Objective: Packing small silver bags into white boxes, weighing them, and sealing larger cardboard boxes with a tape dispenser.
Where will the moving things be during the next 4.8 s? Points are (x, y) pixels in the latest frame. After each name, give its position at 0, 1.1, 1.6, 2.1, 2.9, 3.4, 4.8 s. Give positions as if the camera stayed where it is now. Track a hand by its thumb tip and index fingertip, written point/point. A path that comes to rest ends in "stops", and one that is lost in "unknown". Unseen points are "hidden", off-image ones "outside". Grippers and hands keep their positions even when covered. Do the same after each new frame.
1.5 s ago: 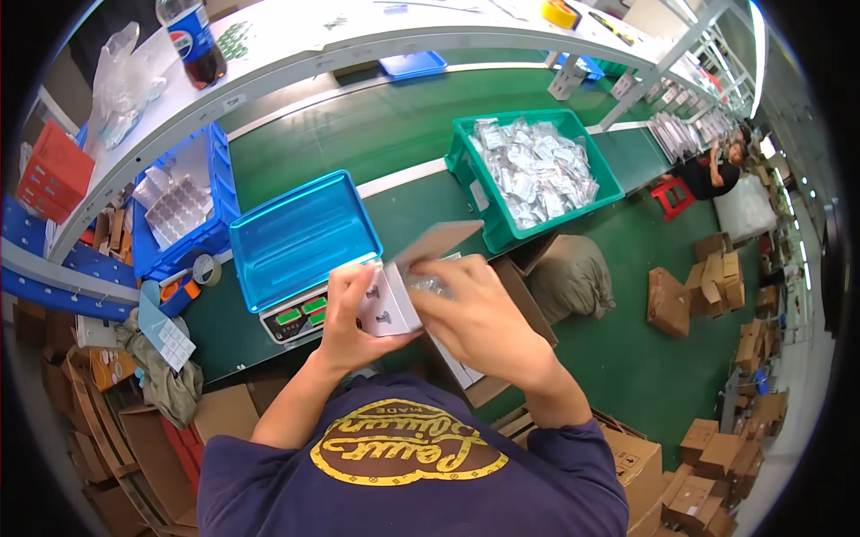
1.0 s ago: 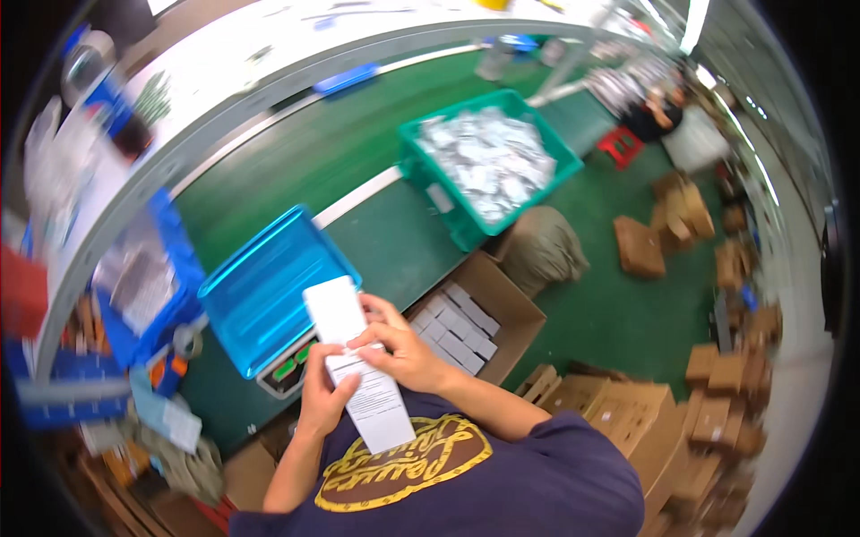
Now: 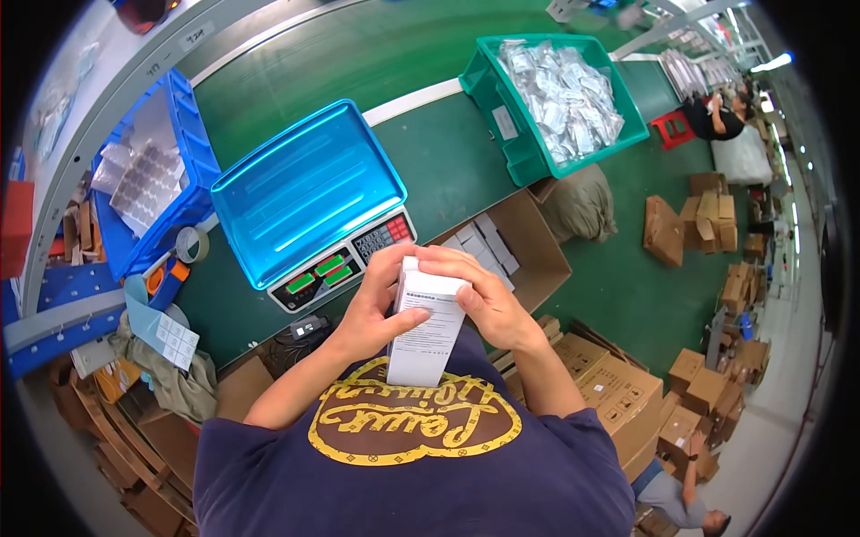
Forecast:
small white box: (425, 326) (255, 212) (262, 198) (275, 188) stops
small white box: (631, 18) (631, 18) (631, 18) (631, 18) (631, 18) (575, 2) (740, 60)
small silver bag: hidden hidden hidden hidden (604, 119) (617, 123) (642, 70)
left hand: (425, 318)/(407, 246) (229, 183)/(223, 169) (276, 166)/(260, 146) (558, 298)/(549, 285) (577, 135)/(558, 114) (521, 18)/(499, 1) (646, 107)/(637, 74)
right hand: (451, 291)/(425, 266) (461, 259)/(456, 268) (543, 337)/(543, 330) (611, 324)/(612, 319) (606, 122)/(607, 105) (620, 129)/(613, 115) (670, 103)/(654, 64)

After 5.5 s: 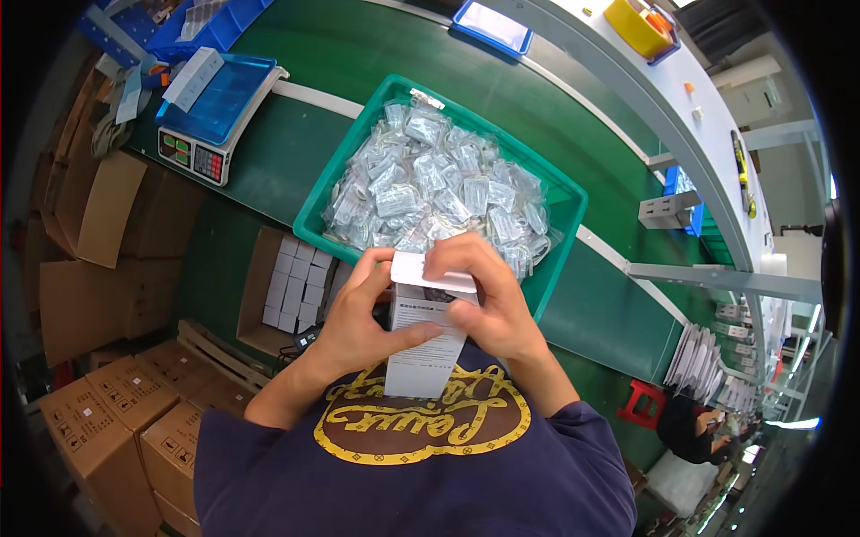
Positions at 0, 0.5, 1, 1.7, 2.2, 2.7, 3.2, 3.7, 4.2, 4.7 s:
small white box: (427, 329) (408, 325) (394, 297) (370, 285) (212, 107) (195, 91) (208, 82) stops
small white box: (668, 211) (668, 211) (668, 211) (668, 211) (668, 211) (668, 211) (678, 181) (540, 179) (417, 203) (396, 182)
small silver bag: hidden hidden hidden hidden hidden hidden hidden hidden (533, 227) (416, 209)
left hand: (433, 333)/(421, 275) (417, 332)/(392, 251) (406, 314)/(375, 228) (379, 289)/(347, 229) (215, 97)/(211, 92) (186, 113)/(185, 80) (394, 136)/(395, 102) (479, 255)/(449, 182) (405, 282)/(358, 214) (415, 276)/(362, 202)
right hand: (441, 292)/(443, 263) (434, 304)/(405, 281) (414, 266)/(399, 246) (389, 268)/(402, 239) (504, 221)/(503, 208) (609, 241)/(617, 231) (619, 187)/(627, 184) (568, 226)/(579, 215) (536, 241)/(545, 223) (423, 264)/(414, 222)

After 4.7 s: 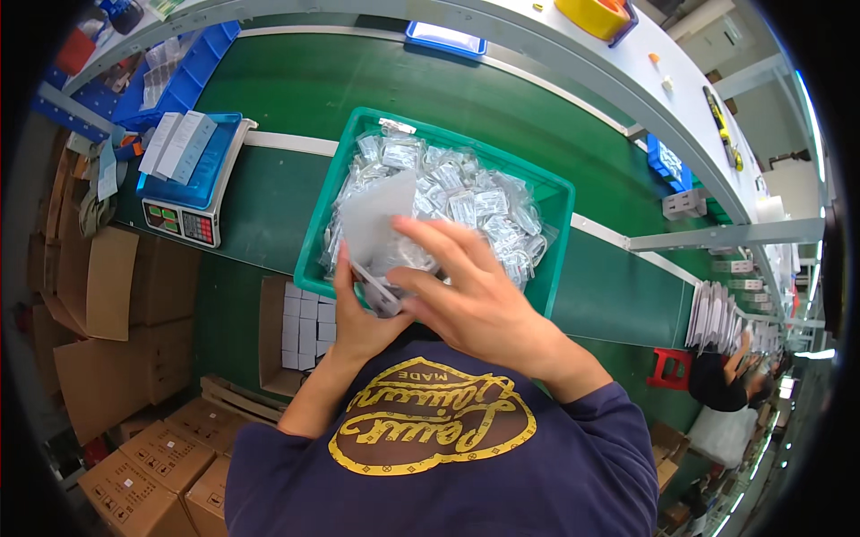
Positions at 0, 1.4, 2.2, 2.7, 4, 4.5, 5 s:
small white box: (382, 262) (421, 331) (203, 152) (198, 145) (203, 151) stops
small white box: (684, 204) (684, 204) (684, 204) (684, 204) hidden (505, 283) (403, 313)
left hand: (420, 308)/(355, 251) (426, 340)/(406, 292) (197, 137)/(191, 126) (226, 156)/(216, 136) (435, 265)/(431, 241) (534, 304)/(503, 239) (395, 301)/(334, 300)
right hand: (425, 304)/(408, 269) (445, 321)/(426, 307) (530, 267)/(528, 259) (534, 263)/(534, 249) (632, 176)/(633, 170) (575, 241)/(581, 218) (542, 188)/(546, 167)

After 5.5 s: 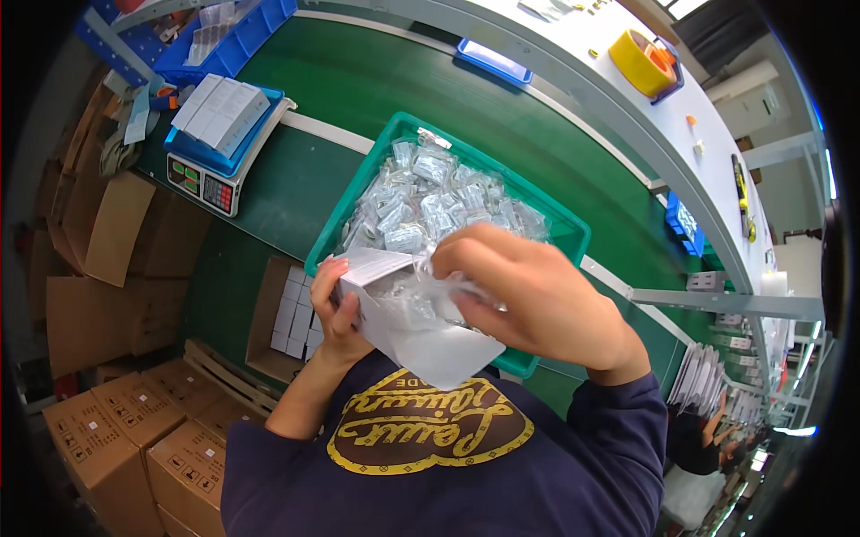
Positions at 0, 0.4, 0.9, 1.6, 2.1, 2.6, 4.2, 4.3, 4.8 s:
small white box: (407, 309) (384, 304) (411, 334) (439, 347) (443, 347) (434, 345) (410, 309) (396, 287) (206, 93)
left hand: (395, 302)/(351, 293) (401, 306)/(362, 292) (410, 363)/(414, 303) (442, 358)/(419, 276) (447, 339)/(428, 285) (443, 343)/(390, 264) (419, 338)/(381, 273) (417, 342)/(373, 273) (216, 107)/(207, 98)
right hand: (473, 301)/(454, 277) (413, 318)/(409, 299) (447, 415)/(461, 300) (467, 325)/(455, 284) (455, 303)/(439, 287) (444, 284)/(425, 271) (418, 329)/(434, 279) (409, 294)/(432, 250) (460, 263)/(454, 235)

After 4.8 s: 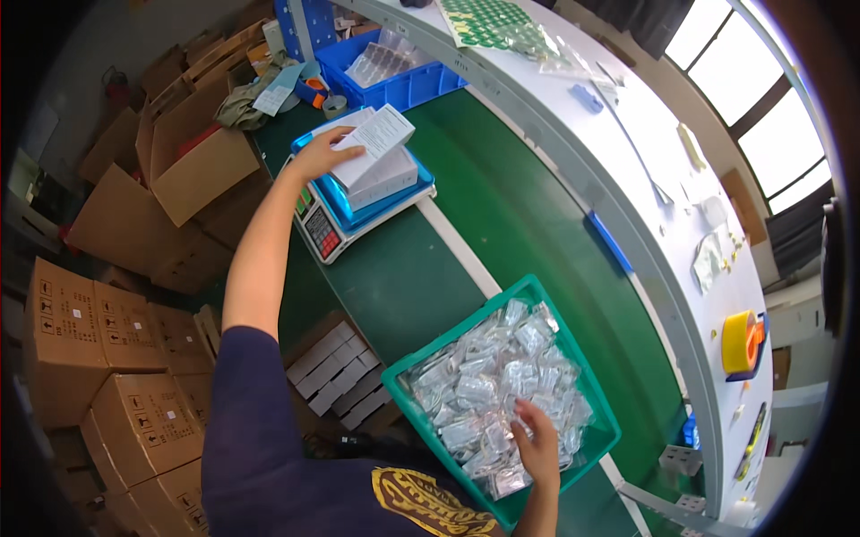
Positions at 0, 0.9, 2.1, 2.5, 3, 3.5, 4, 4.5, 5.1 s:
left hand: (366, 155)/(359, 135) (284, 505)/(286, 502) outside outside outside outside outside outside outside
right hand: (513, 427)/(521, 402) (403, 462)/(402, 467) outside outside outside outside outside outside outside

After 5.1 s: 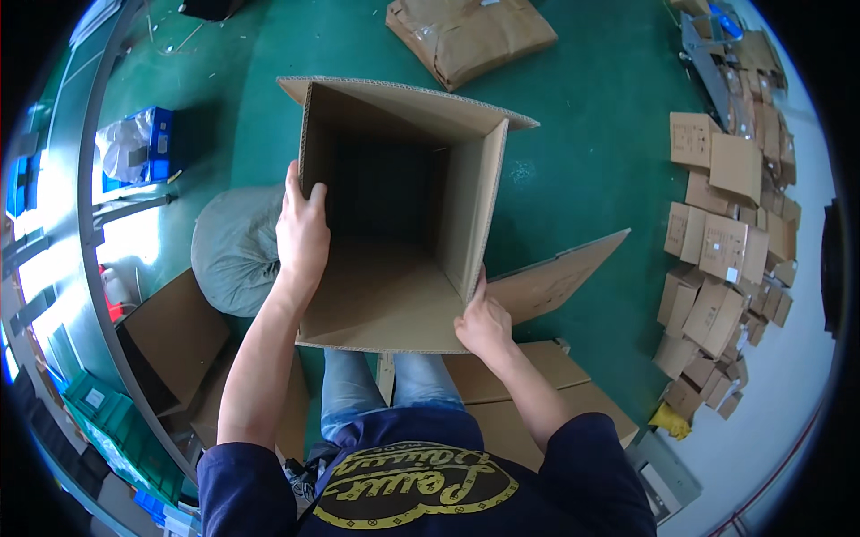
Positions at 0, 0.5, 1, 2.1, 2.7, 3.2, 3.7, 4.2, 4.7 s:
small white box: hidden hidden hidden hidden hidden (49, 367) (45, 349) (54, 347) (54, 347)
large brown cardboard carton: (400, 215) (405, 209) (393, 187) (368, 193) (361, 168) hidden hidden hidden hidden
left hand: (311, 219)/(322, 189) (416, 214)/(388, 177) (394, 207)/(381, 186) (351, 217)/(320, 186) (86, 411)/(80, 407) (43, 362)/(49, 392) (52, 353)/(43, 352) unknown
right hand: (461, 316)/(484, 263) (396, 272)/(407, 244) (422, 257)/(418, 237) (406, 182)/(398, 163) (366, 202)/(387, 167) unknown

